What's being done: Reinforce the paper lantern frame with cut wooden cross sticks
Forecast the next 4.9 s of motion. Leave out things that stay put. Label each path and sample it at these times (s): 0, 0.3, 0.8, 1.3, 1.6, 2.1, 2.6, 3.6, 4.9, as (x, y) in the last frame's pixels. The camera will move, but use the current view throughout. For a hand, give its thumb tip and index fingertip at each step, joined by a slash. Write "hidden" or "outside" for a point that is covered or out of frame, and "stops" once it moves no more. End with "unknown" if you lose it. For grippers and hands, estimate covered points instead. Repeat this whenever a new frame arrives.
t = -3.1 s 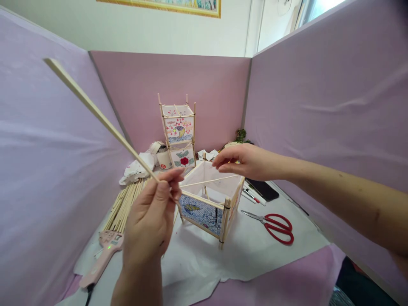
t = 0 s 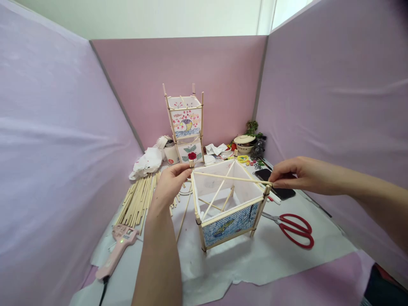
wooden cross stick: (231, 178) (230, 178) (229, 178) (227, 182) (225, 183) (223, 181) (226, 183) (219, 180) outside
left hand: (194, 169)/(195, 167) (193, 170)/(194, 169) (195, 169)/(194, 168) (194, 170)/(193, 168) (184, 174)/(178, 161) (246, 205)/(253, 203) (244, 206)/(255, 204) (254, 196)/(254, 206) outside
right hand: (272, 187)/(273, 190) (269, 186)/(271, 190) (268, 187)/(269, 191) (267, 198)/(272, 201) (266, 198)/(269, 201) (264, 198)/(268, 201) (265, 206)/(266, 203) (265, 207)/(272, 208) (294, 229)/(291, 224)

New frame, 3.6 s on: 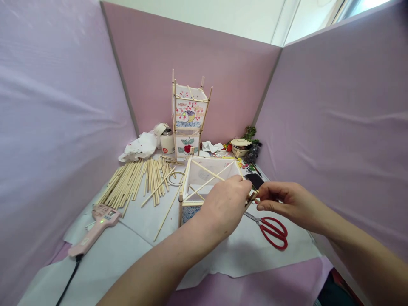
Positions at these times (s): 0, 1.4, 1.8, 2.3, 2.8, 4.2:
wooden cross stick: (215, 174) outside outside outside outside outside
red-handled scissors: (267, 228) (269, 228) (281, 244) outside outside outside
left hand: (246, 193)/(245, 202) (265, 302)/(245, 291) (234, 295)/(231, 302) outside outside outside
right hand: (255, 204)/(261, 207) (273, 231)/(271, 226) (279, 247)/(283, 249) outside outside outside

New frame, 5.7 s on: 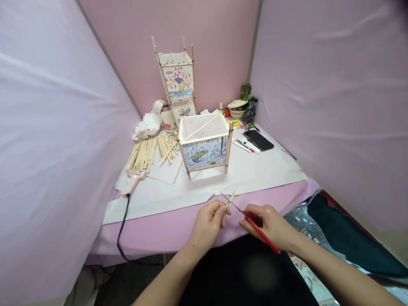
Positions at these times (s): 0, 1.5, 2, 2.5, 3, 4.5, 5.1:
wooden cross stick: (228, 204) (210, 247) (222, 195) (220, 194) (185, 239) (222, 192) (213, 201)
red-handled scissors: (250, 221) (247, 220) (246, 211) (243, 211) (245, 213) (252, 198) (252, 162)
left hand: (226, 206)/(229, 215) (229, 210)/(225, 223) (222, 194)/(225, 200) (220, 197)/(224, 204) (223, 198)/(227, 201) (222, 191)/(226, 194) (202, 165)/(201, 165)
right hand: (240, 223)/(252, 226) (239, 227)/(248, 221) (235, 215)/(249, 214) (232, 214)/(245, 212) (232, 213)/(244, 211) (241, 199)/(255, 202) (258, 162)/(259, 167)

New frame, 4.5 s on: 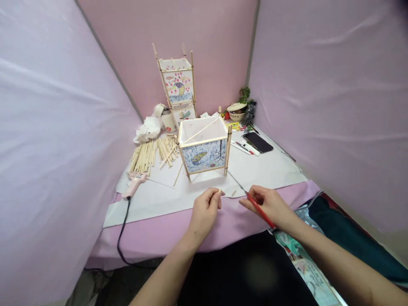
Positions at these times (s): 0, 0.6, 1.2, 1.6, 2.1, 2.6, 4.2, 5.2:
wooden cross stick: (221, 194) (212, 203) (230, 57) (195, 102) (200, 123) (197, 124) (201, 129) (204, 129)
paper lantern with blue painted panel: (205, 147) (205, 147) (205, 147) (203, 145) (201, 146) (199, 146) (198, 145) (196, 144)
red-handled scissors: (251, 200) (252, 164) stops
left hand: (221, 193)/(225, 195) (201, 167)/(200, 167) (146, 96)/(134, 83) (180, 116)/(179, 113) (180, 117)/(182, 118) (178, 117)/(181, 119) (174, 118)/(178, 122) (171, 114)/(175, 122)
right hand: (240, 201)/(254, 204) (257, 164)/(258, 169) (224, 100)/(227, 112) (201, 113)/(205, 115) (203, 123)/(206, 125) (200, 123)/(203, 124) (203, 131)/(206, 130) (186, 127)/(185, 130)

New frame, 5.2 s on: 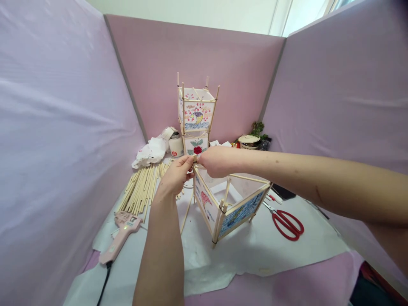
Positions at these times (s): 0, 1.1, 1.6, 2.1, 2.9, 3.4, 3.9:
wooden cross stick: (233, 175) (235, 177) (235, 176) (235, 176) (246, 174) (237, 173) (243, 172)
paper lantern with blue painted panel: (228, 201) (232, 200) (235, 198) (233, 198) (253, 187) (236, 194) (242, 189)
left hand: (198, 155)/(198, 162) (201, 156)/(201, 163) (190, 153)/(191, 152) (204, 195)/(209, 186) (202, 158)/(202, 171) (192, 197)/(187, 191) (230, 211)/(213, 194)
right hand: (213, 171)/(209, 172) (217, 171)/(214, 175) (266, 138)/(259, 142) (267, 223)/(257, 209) (301, 160)/(286, 174) (278, 190)/(267, 175) (269, 202)/(263, 183)

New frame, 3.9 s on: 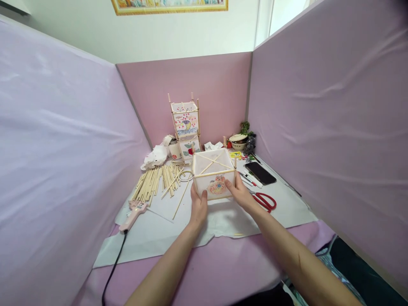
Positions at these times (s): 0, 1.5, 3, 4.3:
paper lantern with blue painted panel: (214, 174) (217, 179) (209, 190) (208, 189)
left hand: (204, 190)/(195, 181) (196, 205)/(196, 197) (195, 173)/(197, 168) (193, 173)/(194, 174)
right hand: (227, 179)/(229, 168) (239, 200)/(238, 191) (199, 176)/(186, 167) (197, 178)/(191, 171)

